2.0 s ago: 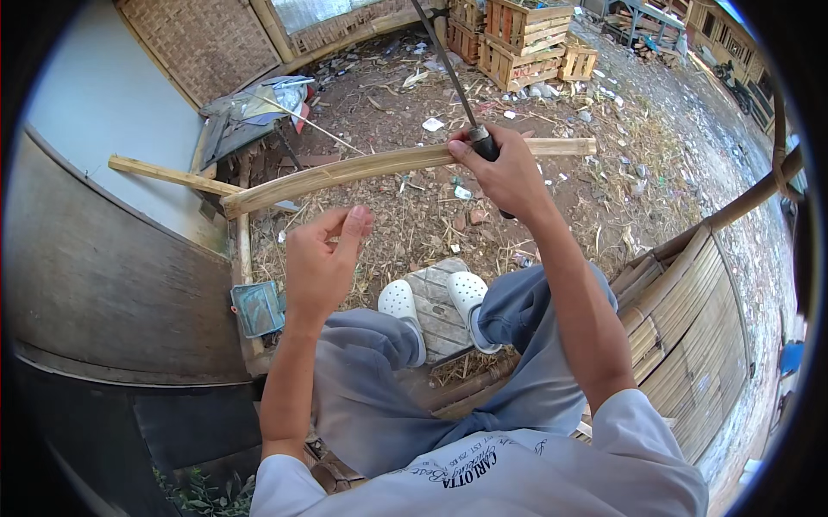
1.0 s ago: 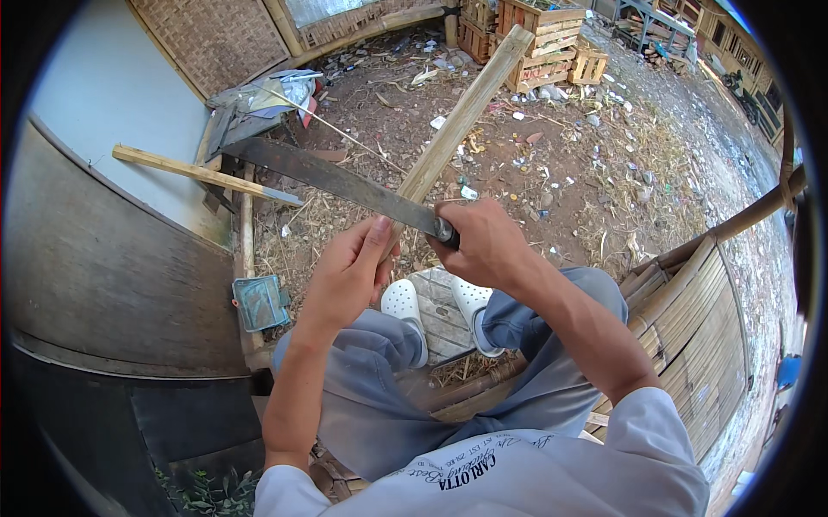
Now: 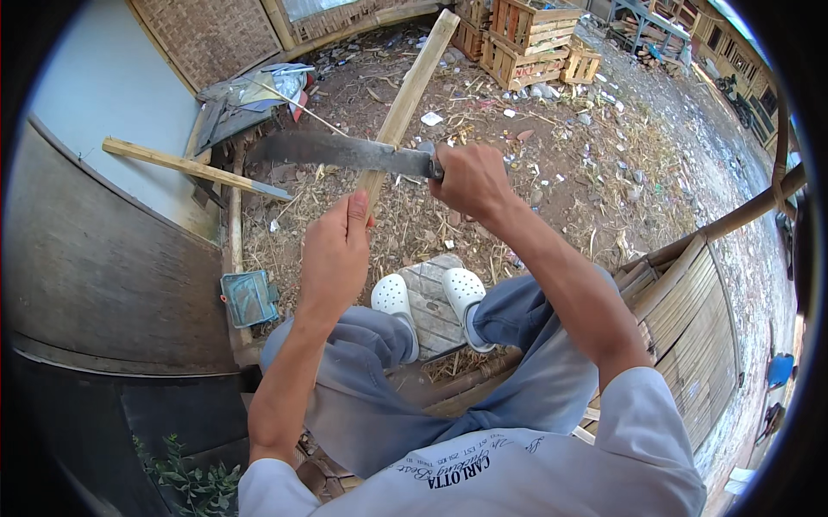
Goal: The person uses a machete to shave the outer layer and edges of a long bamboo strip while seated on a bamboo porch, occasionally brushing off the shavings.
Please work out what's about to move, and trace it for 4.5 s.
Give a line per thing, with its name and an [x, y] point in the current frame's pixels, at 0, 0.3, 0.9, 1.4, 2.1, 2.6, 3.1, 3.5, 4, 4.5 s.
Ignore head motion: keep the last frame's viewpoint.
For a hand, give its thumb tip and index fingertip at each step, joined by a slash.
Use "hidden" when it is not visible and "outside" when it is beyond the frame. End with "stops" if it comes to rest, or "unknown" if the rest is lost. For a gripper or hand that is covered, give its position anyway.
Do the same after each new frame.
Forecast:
machete with black handle: [362, 154] [544, 76] [349, 261] [336, 211] [540, 81] [339, 249] [350, 211] [346, 243] [391, 149] [543, 92]
long flat bamboo strip: [369, 191] [383, 228] [413, 230] [375, 221] [405, 268] [393, 230] [382, 246] [385, 258] [387, 264] [383, 275]
left hand: [357, 187]/[363, 222] [365, 248]/[379, 280] [407, 271]/[407, 287] [376, 227]/[384, 248] [400, 284]/[410, 309] [386, 256]/[401, 280] [386, 269]/[393, 290] [379, 272]/[389, 297] [384, 292]/[390, 315] [372, 310]/[383, 333]
right hand: [444, 160]/[452, 160] [539, 125]/[544, 147] [439, 266]/[447, 258] [416, 215]/[427, 210] [538, 108]/[546, 126] [434, 267]/[439, 260] [434, 230]/[443, 226] [432, 245]/[438, 242] [463, 177]/[471, 180] [543, 124]/[549, 135]

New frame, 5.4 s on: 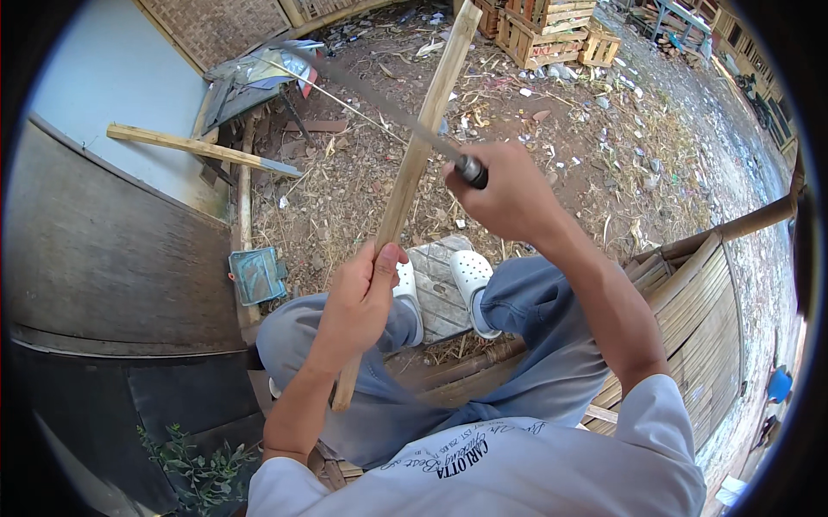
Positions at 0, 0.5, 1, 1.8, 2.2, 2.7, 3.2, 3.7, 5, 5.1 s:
machete with black handle: [401, 116] [360, 180] [339, 236] [361, 231] [477, 80] [504, 71] [450, 126] [425, 70] [423, 59] [415, 60]
long flat bamboo strip: [400, 203] [393, 223] [385, 218] [378, 257] [408, 277] [408, 257] [372, 196] [406, 221] [373, 117] [354, 99]
left hand: [390, 241]/[400, 258] [390, 256]/[390, 275] [377, 266]/[385, 290] [380, 277]/[386, 301] [392, 310]/[395, 329] [380, 320]/[388, 341] [362, 219]/[374, 252] [391, 246]/[395, 279] [376, 187]/[370, 173] [352, 149]/[339, 127]
right hand: [451, 172]/[475, 185] [448, 194]/[456, 188] [434, 222]/[439, 218] [457, 168]/[465, 170] [502, 140]/[510, 144] [477, 93]/[486, 118] [452, 127]/[473, 141] [475, 151]/[482, 150] [378, 123]/[377, 129] [374, 132]/[369, 143]

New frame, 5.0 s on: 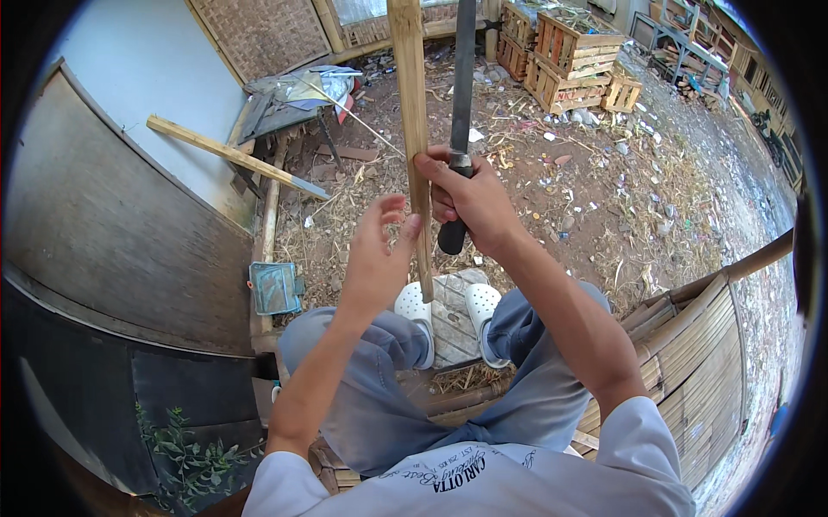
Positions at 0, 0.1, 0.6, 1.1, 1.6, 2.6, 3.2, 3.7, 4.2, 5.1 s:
machete with black handle: [462, 103] [456, 103] [386, 144] [381, 152] [395, 129] [397, 173] [383, 224] [371, 209] [374, 228] [462, 121]
long flat bamboo strip: [417, 149] [402, 131] [376, 230] [405, 209] [414, 210] [412, 219] [416, 239] [408, 230] [413, 246] [436, 256]
left hand: [412, 208]/[406, 197] [398, 173]/[386, 153] [341, 214]/[339, 201] [374, 254]/[375, 249] [405, 218]/[397, 220] [411, 235]/[423, 252] [413, 249]/[417, 260] [408, 242]/[415, 257] [413, 256]/[419, 271] [422, 284]/[430, 304]
right hand: [421, 154]/[418, 159] [417, 161]/[410, 170] [394, 223]/[411, 223] [414, 194]/[435, 202] [427, 183]/[439, 180] [446, 219]/[462, 222] [451, 237]/[459, 232] [441, 229]/[450, 225] [449, 235]/[456, 230] [495, 180]/[500, 182]

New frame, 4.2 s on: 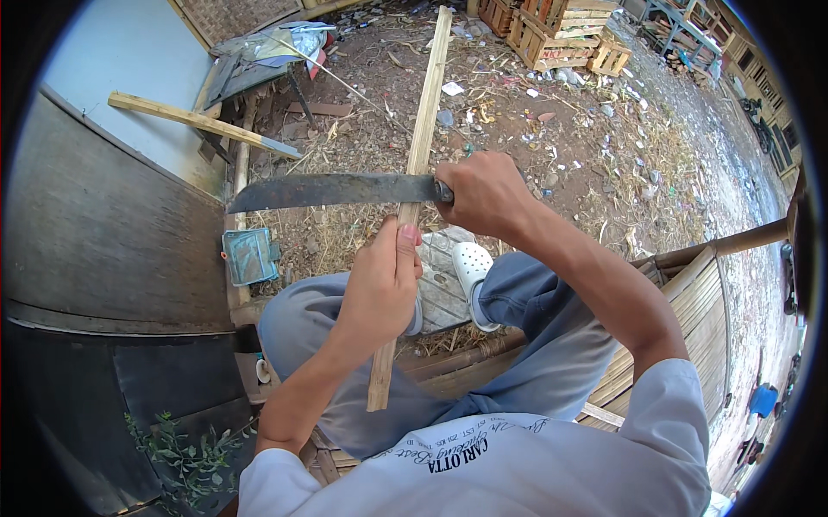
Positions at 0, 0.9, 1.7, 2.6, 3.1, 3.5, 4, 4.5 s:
machete with black handle: [360, 189] [460, 69] [512, 83] [370, 198] [417, 97] [423, 107] [417, 117] [360, 225]
long flat bamboo strip: [410, 209] [437, 220] [414, 255] [409, 227] [424, 226] [406, 236] [405, 248] [399, 247]
left hand: [411, 222]/[416, 238] [423, 253]/[431, 276] [397, 308]/[411, 328] [410, 221]/[420, 253] [413, 240]/[426, 272] [399, 230]/[419, 262] [405, 245]/[414, 279] [400, 249]/[407, 273]
right hand: [446, 195]/[454, 189] [496, 134]/[501, 137] [497, 106]/[497, 127] [457, 211]/[463, 207] [480, 151]/[489, 159] [480, 160]/[492, 167] [490, 148]/[498, 151] [453, 222]/[458, 218]

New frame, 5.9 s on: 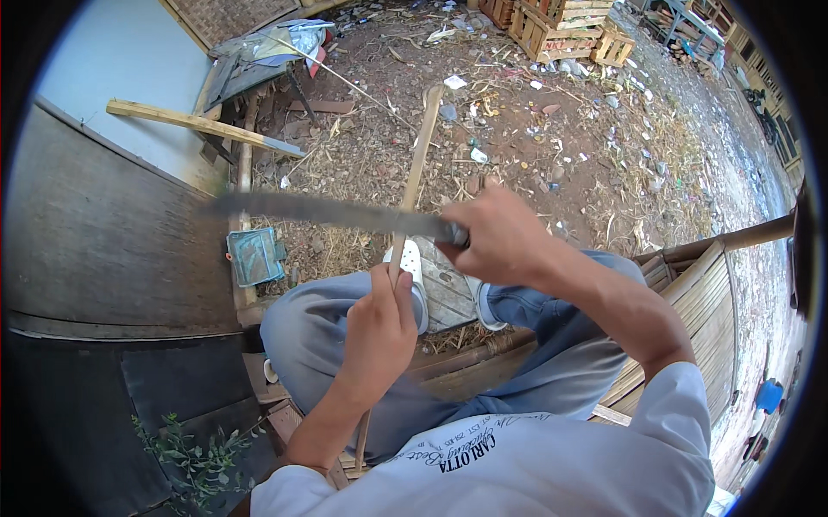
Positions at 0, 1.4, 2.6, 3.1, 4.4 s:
machete with black handle: [362, 216] [346, 232] [432, 108] [379, 175] [444, 57]
long flat bamboo strip: [395, 262] [404, 251] [382, 278] [392, 273] [394, 263]
left hand: [406, 277]/[393, 277] [409, 244]/[419, 260] [378, 253]/[393, 281] [387, 259]/[402, 290] [386, 266]/[403, 296]
right hand: [456, 235]/[459, 228] [439, 246]/[454, 234] [491, 164]/[498, 167] [466, 204]/[471, 199] [488, 123]/[502, 134]

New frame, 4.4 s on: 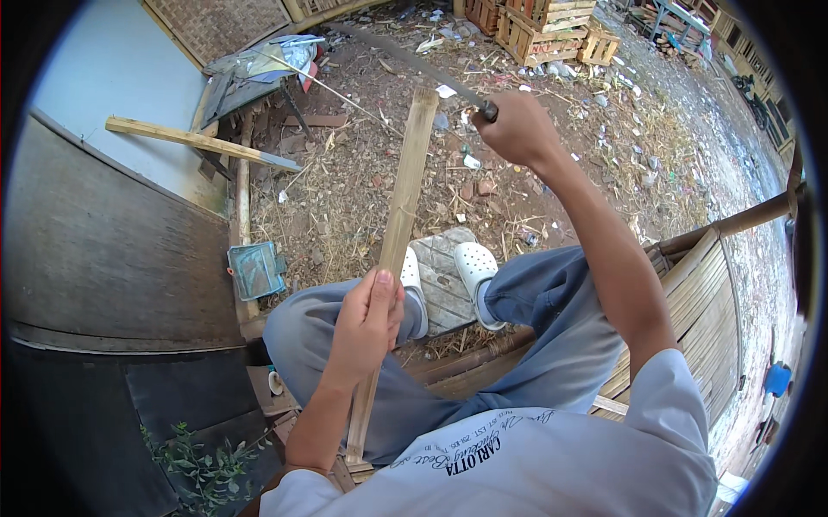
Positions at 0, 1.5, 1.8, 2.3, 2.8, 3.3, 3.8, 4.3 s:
machete with black handle: [431, 71] [480, 70] [484, 72] [536, 42] [466, 97] [519, 47] [457, 90] [433, 99]
long flat bamboo strip: [391, 264] [363, 207] [366, 209] [364, 214] [362, 220] [359, 215] [363, 215] [358, 221]
left hand: [383, 266]/[400, 294] [370, 196]/[368, 233] [370, 199]/[370, 237] unknown
right hand: [474, 131]/[488, 140] [492, 87]/[491, 112] [491, 89]/[490, 122] [528, 66]/[525, 100] [491, 96]/[501, 126] [506, 81]/[508, 115] [463, 121]/[469, 144] [453, 124]/[462, 141]

